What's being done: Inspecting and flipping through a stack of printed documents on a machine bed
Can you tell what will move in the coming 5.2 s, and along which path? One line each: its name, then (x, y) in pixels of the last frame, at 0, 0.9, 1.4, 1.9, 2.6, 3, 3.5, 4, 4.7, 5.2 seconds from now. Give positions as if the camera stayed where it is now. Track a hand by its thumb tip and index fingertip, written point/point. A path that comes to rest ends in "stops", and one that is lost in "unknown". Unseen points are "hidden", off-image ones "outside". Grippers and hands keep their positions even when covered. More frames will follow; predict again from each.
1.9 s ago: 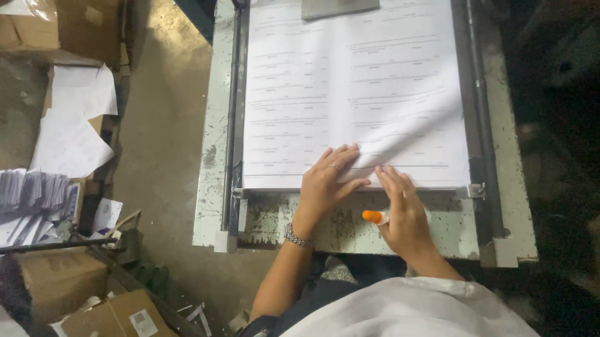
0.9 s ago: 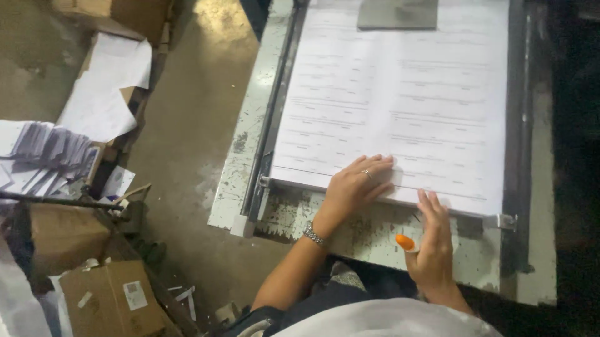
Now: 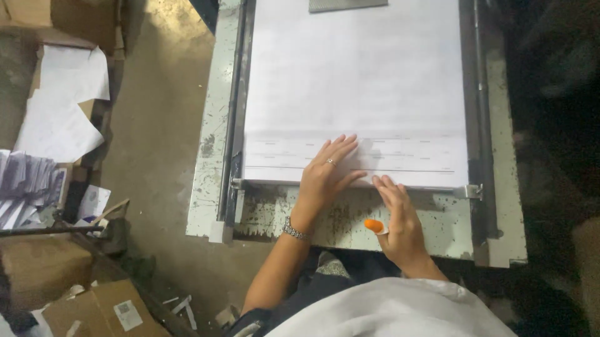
left hand: (367, 175)/(360, 143) (364, 179)/(361, 148) (363, 172)/(352, 140) (360, 170)/(357, 151) (356, 168)/(355, 146) (362, 174)/(354, 142) (367, 174)/(361, 147) (361, 171)/(358, 143) (368, 178)/(358, 143) (364, 170)/(354, 139)
right hand: (361, 227)/(377, 187) (360, 216)/(379, 184) (380, 215)/(383, 198) (378, 212)/(386, 189) (384, 213)/(381, 193) (386, 210)/(383, 195) (363, 214)/(380, 193) (366, 218)/(380, 196) (358, 213)/(377, 187) (367, 217)/(379, 196)

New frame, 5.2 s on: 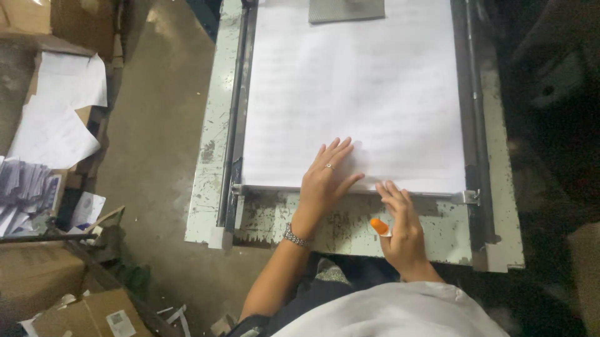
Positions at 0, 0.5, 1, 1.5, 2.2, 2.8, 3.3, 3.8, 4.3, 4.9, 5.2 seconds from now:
right hand: (368, 222)/(380, 202) (373, 212)/(377, 193) (383, 215)/(383, 198) (377, 213)/(381, 191) (390, 220)/(383, 202) (390, 221)/(382, 203) (356, 207)/(372, 187) (382, 176)/(385, 171) (381, 199)/(377, 201) (383, 172)/(382, 166) (382, 189)/(381, 186)

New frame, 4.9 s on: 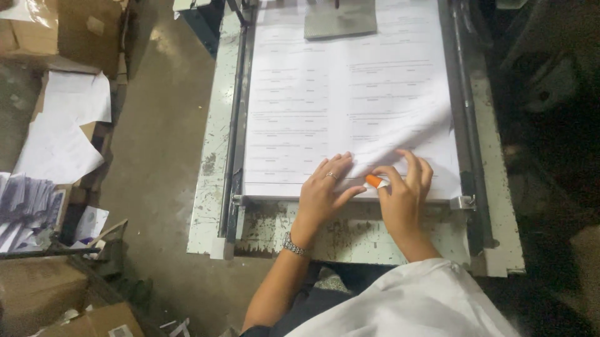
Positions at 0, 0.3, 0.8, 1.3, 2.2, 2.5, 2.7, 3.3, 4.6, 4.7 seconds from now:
right hand: (380, 180)/(378, 174) (379, 196)/(377, 193) (389, 202)/(385, 199) (384, 177)/(379, 175) (382, 185)/(389, 185) (380, 174)/(381, 173) (389, 189)/(386, 179) (382, 189)/(385, 160) (383, 184)/(387, 166) (387, 182)/(383, 166)

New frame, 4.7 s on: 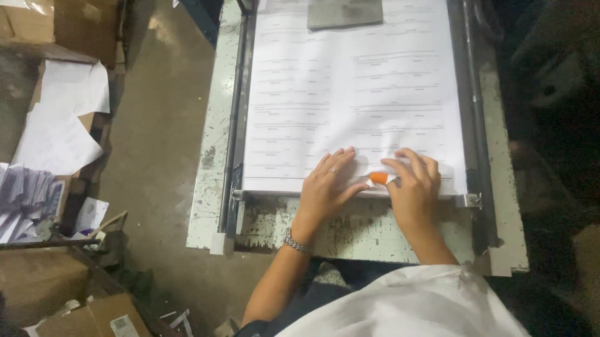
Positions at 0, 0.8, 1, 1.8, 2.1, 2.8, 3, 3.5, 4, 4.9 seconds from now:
left hand: (366, 191)/(356, 154) (363, 181)/(356, 154) (366, 183)/(357, 153) (364, 182)/(357, 154) (367, 193)/(359, 154) (365, 191)/(359, 151) (366, 192)/(366, 164) (363, 192)/(364, 186) (364, 190)/(367, 177) (359, 178)/(356, 153)
right hand: (390, 179)/(385, 162) (389, 186)/(392, 171) (394, 183)/(387, 169) (384, 182)/(385, 154) (383, 175)/(384, 153) (380, 181)/(391, 166) (378, 190)/(374, 182) (378, 189)/(377, 182) (370, 215)/(369, 201) (362, 227)/(381, 185)

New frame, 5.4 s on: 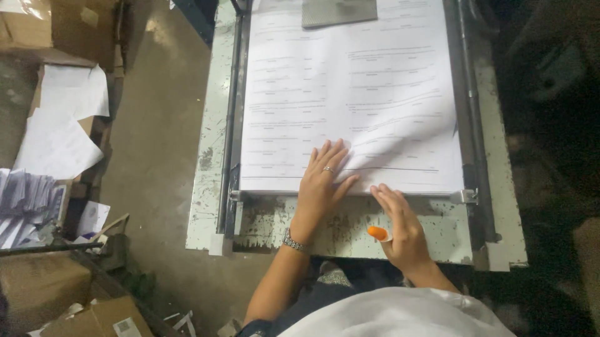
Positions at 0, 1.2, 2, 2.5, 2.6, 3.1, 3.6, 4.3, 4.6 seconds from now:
right hand: (366, 234)/(379, 192) (373, 224)/(384, 193) (371, 224)/(381, 193) (366, 209)/(377, 179) (381, 193)/(399, 173) (367, 174)/(389, 149) (377, 208)/(381, 194) (369, 174)/(395, 148) (378, 187)/(380, 178)

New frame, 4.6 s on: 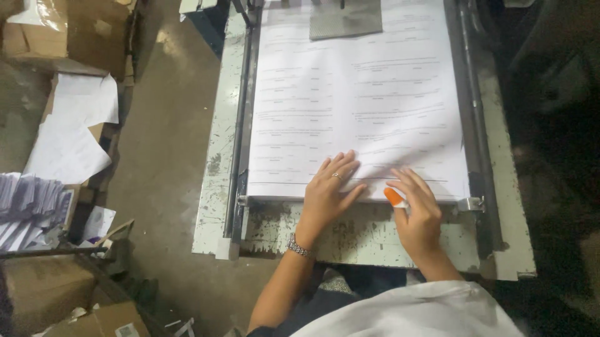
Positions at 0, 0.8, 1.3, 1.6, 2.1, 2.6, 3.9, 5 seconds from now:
printed paper sheets: (355, 101) (397, 153) (353, 98) stops
left hand: (367, 188)/(360, 162) (395, 244)/(394, 218) (359, 187)/(357, 162) (365, 194)/(356, 161) (360, 186)/(356, 162) (365, 189)/(359, 164) (362, 183)/(360, 161) (364, 188)/(355, 158)
right hand: (384, 193)/(386, 184) (412, 266)/(420, 237) (382, 231)/(383, 200) (395, 226)/(380, 202) (382, 221)/(388, 190) (381, 196)/(402, 175) (395, 215)/(391, 198) (399, 224)/(388, 199)

